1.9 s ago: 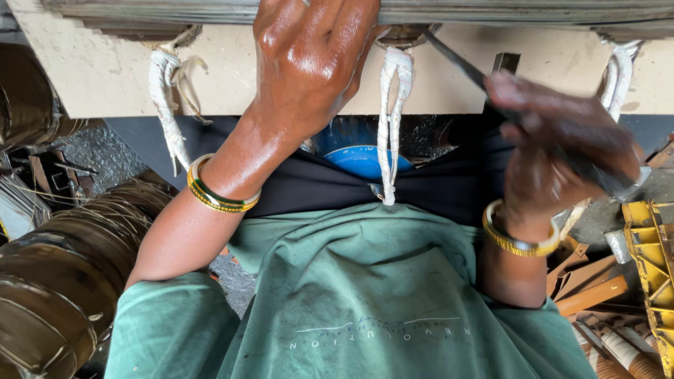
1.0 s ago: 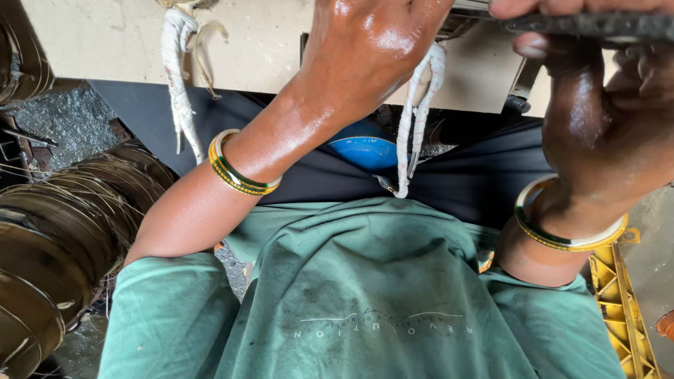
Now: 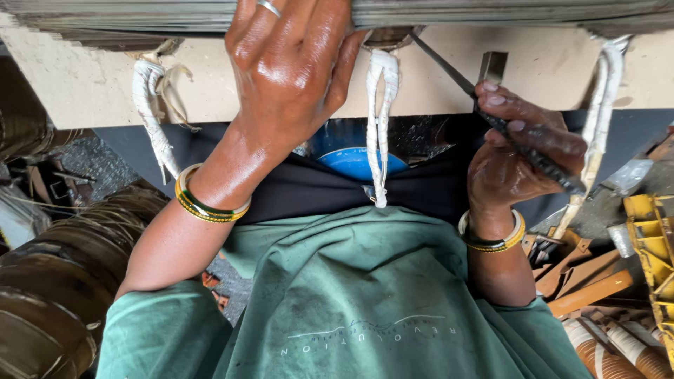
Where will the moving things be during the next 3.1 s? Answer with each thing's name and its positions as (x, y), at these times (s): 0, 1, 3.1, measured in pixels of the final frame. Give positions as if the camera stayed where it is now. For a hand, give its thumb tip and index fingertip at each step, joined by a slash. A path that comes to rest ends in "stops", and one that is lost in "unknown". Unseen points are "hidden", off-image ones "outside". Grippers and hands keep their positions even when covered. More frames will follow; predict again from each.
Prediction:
dark flat metal blade tool: (500, 121) (516, 94) hidden
left hand: (342, 35)/outside (353, 18)/(337, 22) (134, 40)/(126, 31)
right hand: (496, 127)/(506, 126) (496, 78)/(522, 76) (525, 35)/(525, 46)

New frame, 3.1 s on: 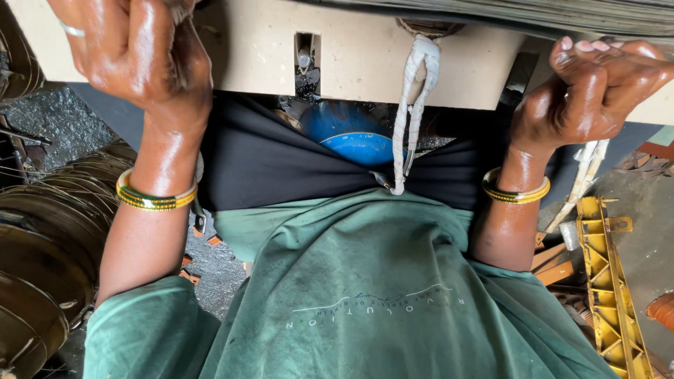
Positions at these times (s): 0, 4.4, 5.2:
bunch of notched grey steel sheets: hidden (63, 10) outside
left hand: outside (70, 69)/(31, 62) (131, 68)/(111, 57)
right hand: (557, 48)/(556, 59) (398, 74)/(407, 62) (432, 53)/(441, 40)

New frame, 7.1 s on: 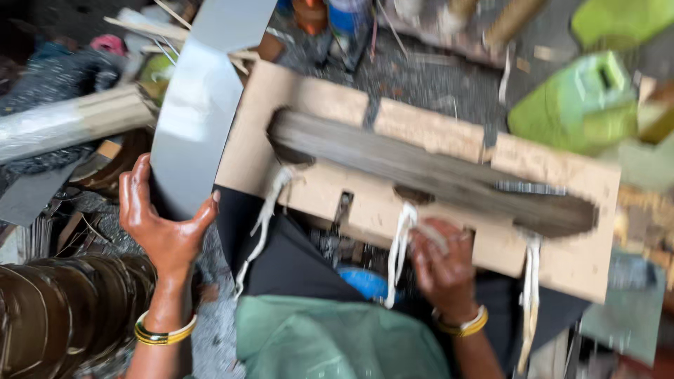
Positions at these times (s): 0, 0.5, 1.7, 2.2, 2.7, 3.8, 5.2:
bunch of notched grey steel sheets: (200, 89) (510, 307) (407, 251) (406, 250) (407, 247) (410, 260) (407, 256)
left hand: (217, 192)/(154, 161) (364, 305)/(373, 256) (384, 272)/(389, 226) (383, 268)/(390, 226) (388, 269)/(390, 227) (390, 278)/(400, 233) (392, 279)/(396, 230)
right hand: (420, 245)/(417, 233) (538, 349)/(618, 340) (407, 278)/(428, 241) (410, 276)/(426, 238) (409, 272)/(426, 236) (412, 284)/(436, 254) (418, 282)/(430, 250)

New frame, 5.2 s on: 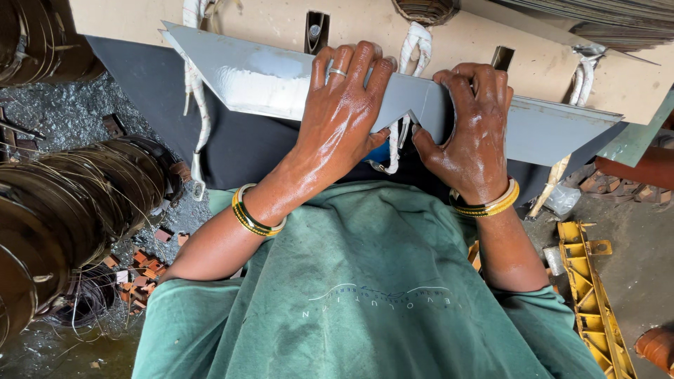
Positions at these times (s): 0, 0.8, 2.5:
bunch of notched grey steel sheets: (405, 97) (414, 102) (466, 115)
left hand: (386, 132)/(389, 60) (396, 133)/(399, 71) (420, 53)/(427, 9)

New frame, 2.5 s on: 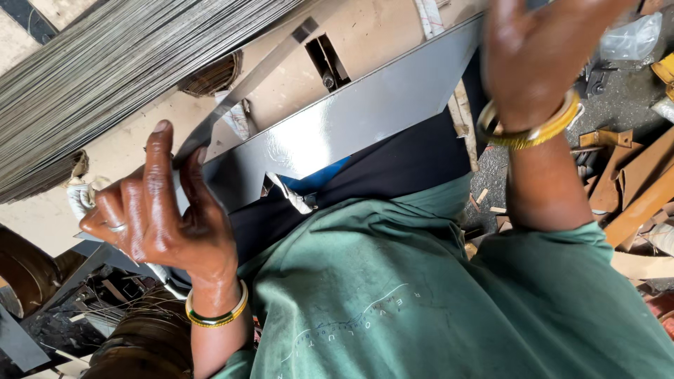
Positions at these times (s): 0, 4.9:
single thin grey steel sheet: (253, 80) (143, 83)
left hand: (194, 148)/(154, 126) (72, 172)/(56, 165)

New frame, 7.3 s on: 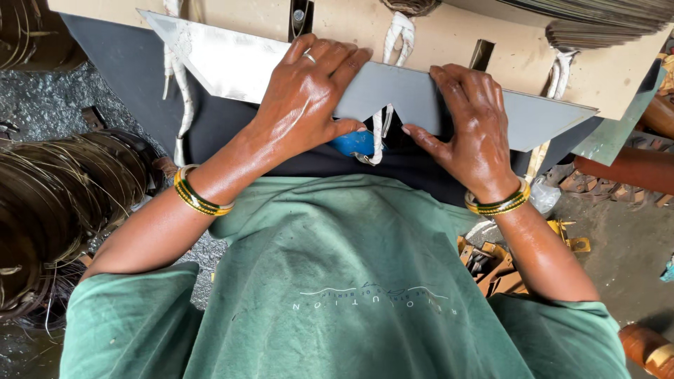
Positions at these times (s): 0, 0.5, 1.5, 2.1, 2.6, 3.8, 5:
bunch of notched grey steel sheets: (388, 89) (390, 88) (396, 89) (397, 88) (400, 88) (394, 91) (370, 93)
left hand: (357, 130)/(365, 50) (361, 125)/(365, 53) (377, 124)/(366, 58) (375, 126)/(371, 56) (377, 123)/(376, 52) (369, 115)/(374, 72) unknown
right hand: (410, 129)/(435, 72) (410, 128)/(434, 71) (411, 128)/(436, 84) (414, 127)/(435, 82) (418, 126)/(440, 83) (421, 128)/(469, 98) (457, 29)/(447, 13)

